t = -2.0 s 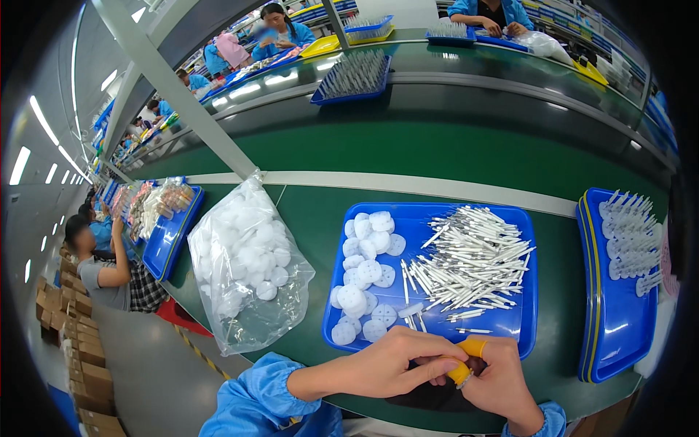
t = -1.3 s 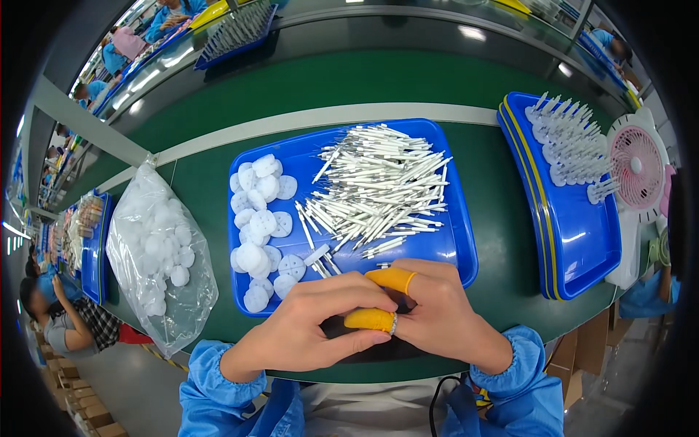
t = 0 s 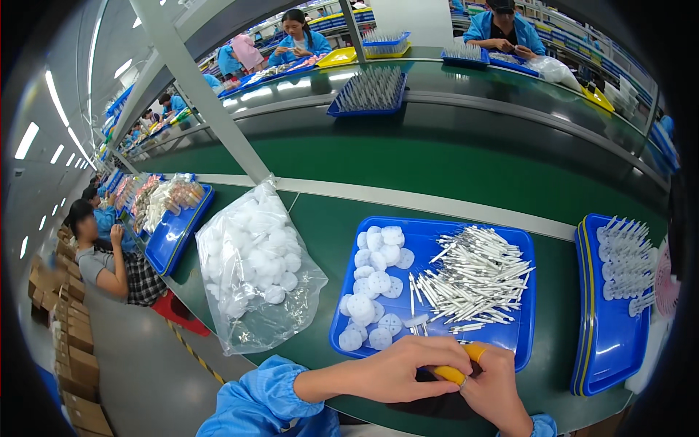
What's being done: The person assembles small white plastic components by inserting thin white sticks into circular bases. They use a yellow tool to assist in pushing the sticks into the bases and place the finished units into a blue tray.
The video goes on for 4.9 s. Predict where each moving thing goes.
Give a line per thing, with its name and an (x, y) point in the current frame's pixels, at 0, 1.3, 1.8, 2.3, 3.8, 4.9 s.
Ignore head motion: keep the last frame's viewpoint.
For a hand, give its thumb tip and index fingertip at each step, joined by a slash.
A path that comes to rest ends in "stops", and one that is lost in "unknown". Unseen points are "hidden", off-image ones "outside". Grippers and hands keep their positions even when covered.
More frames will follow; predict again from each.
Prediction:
left hand: (450, 389)/(469, 373) (448, 395)/(460, 382) (447, 395)/(460, 382) (446, 394)/(458, 383) (448, 389)/(463, 372) (452, 386)/(463, 369)
right hand: (440, 371)/(450, 359) (435, 375)/(453, 364) (435, 373)/(452, 363) (435, 375)/(450, 363) (438, 365)/(455, 348) (444, 368)/(468, 371)

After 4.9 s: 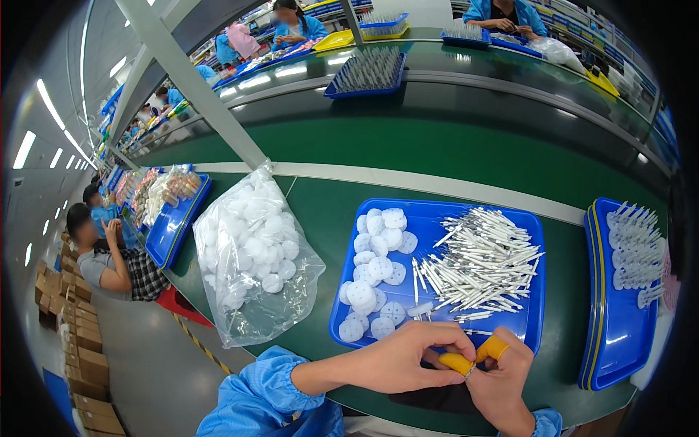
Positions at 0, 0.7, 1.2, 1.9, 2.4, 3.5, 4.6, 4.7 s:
left hand: (458, 380)/(471, 362) (459, 383)/(479, 366) (456, 384)/(472, 364) (441, 390)/(457, 369) (442, 383)/(462, 360) (448, 376)/(466, 335) (447, 349)/(454, 338) (446, 347)/(453, 337)
right hand: (451, 359)/(476, 363) (450, 359)/(484, 371) (447, 368)/(474, 369) (442, 373)/(476, 359) (441, 365)/(471, 359) (458, 364)/(464, 343) (469, 357)/(466, 336) (471, 358)/(465, 336)

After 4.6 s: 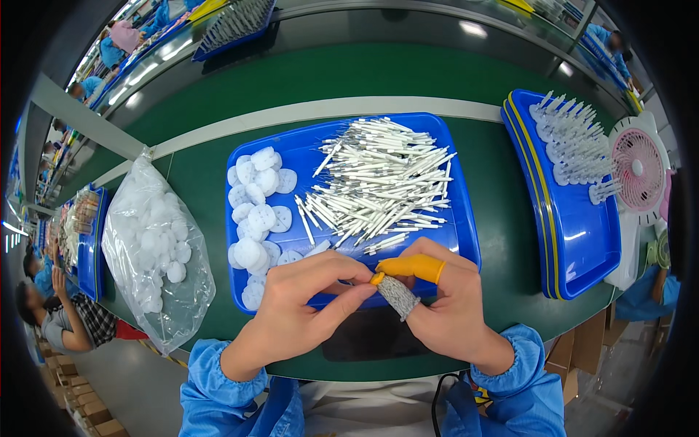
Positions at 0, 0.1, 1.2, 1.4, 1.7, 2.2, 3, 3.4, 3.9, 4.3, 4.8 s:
right hand: (395, 294)/(382, 271) (399, 294)/(381, 271) (387, 296)/(376, 277) (387, 293)/(374, 278) (389, 296)/(376, 278) (382, 303)/(374, 287) (377, 301)/(372, 289) (383, 300)/(370, 284) (384, 302)/(373, 287) (381, 306)/(369, 291) (376, 307)/(371, 295)

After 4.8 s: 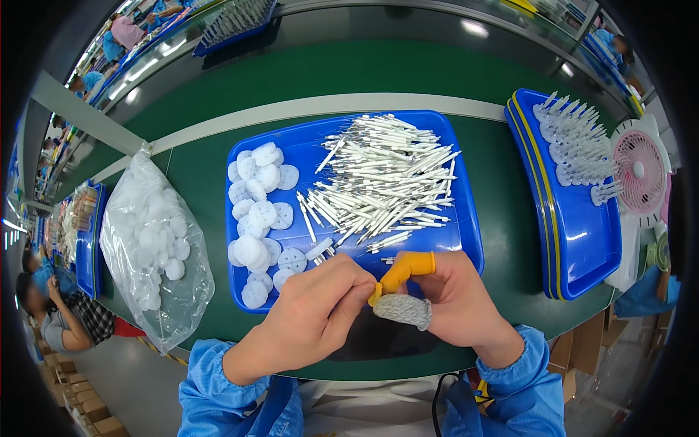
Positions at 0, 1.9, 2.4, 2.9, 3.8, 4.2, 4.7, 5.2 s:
left hand: (367, 288)/(367, 285) (368, 286)/(369, 276) (372, 289)/(372, 277) (368, 287)/(369, 276) (374, 295)/(385, 273) (386, 334)/(403, 297) (390, 346)/(403, 311) (387, 345)/(399, 316)
right hand: (380, 306)/(374, 294) (386, 292)/(376, 278) (404, 292)/(381, 274) (405, 293)/(384, 275) (390, 296)/(381, 284) (379, 313)/(382, 299) (375, 318)/(372, 298) (387, 324)/(377, 308)

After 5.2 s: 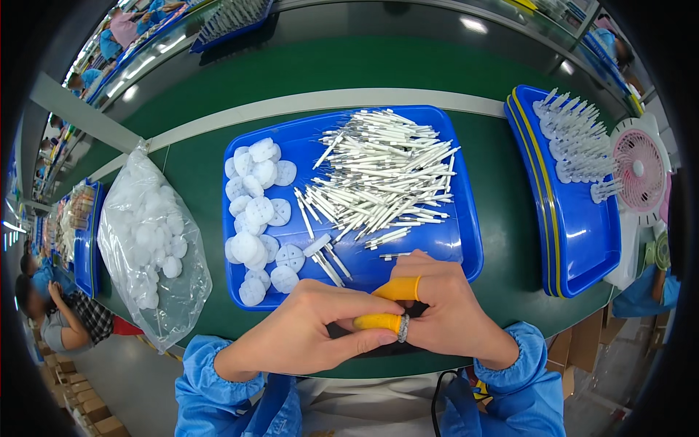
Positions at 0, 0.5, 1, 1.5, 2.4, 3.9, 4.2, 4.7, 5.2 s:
white round plastic base with sticks: (318, 247) (318, 247) (318, 247) (317, 248) (351, 252) (356, 252) (353, 257) (355, 257) (361, 264)
thin white stick: (399, 255) (399, 255) (399, 255) (398, 257) (372, 259) (368, 264) hidden hidden hidden
left hand: (386, 342)/(397, 313) (385, 339)/(390, 301) (386, 345)/(390, 312) (312, 262)/(305, 244) (343, 264)/(348, 245) (357, 277)/(348, 232) (354, 283)/(348, 230) (355, 283)/(349, 228) (360, 289)/(354, 230)
right hand: (386, 321)/(376, 306) (384, 311)/(382, 275) (394, 314)/(394, 286) (426, 268)/(414, 253) (403, 282)/(382, 258) (390, 289)/(376, 254) (397, 300)/(373, 260) (400, 311)/(371, 277) (412, 305)/(382, 263)

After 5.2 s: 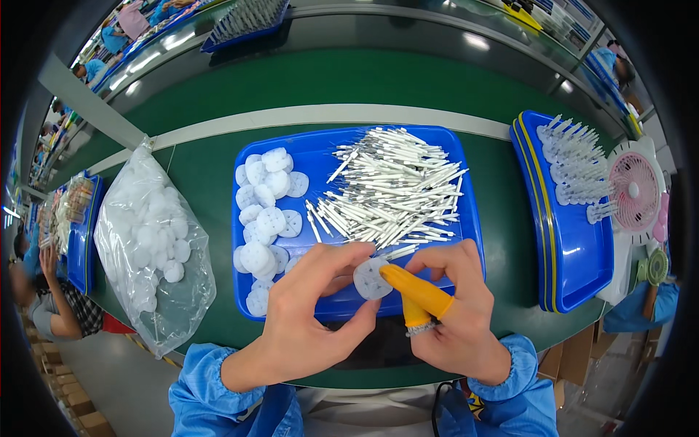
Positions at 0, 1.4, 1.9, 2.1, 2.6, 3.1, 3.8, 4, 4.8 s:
white round plastic base with sticks: (374, 279) hidden (377, 283) (377, 281) (377, 282) (378, 285) (381, 288) (428, 275) (481, 272)
right hand: (418, 318)/(394, 278) (426, 316)/(401, 283) (415, 328)/(393, 298) (412, 331)/(393, 302) (412, 325)/(391, 300) (419, 315)/(402, 290) (400, 302)/(400, 285) (441, 281)/(450, 262) (504, 280)/(506, 265)

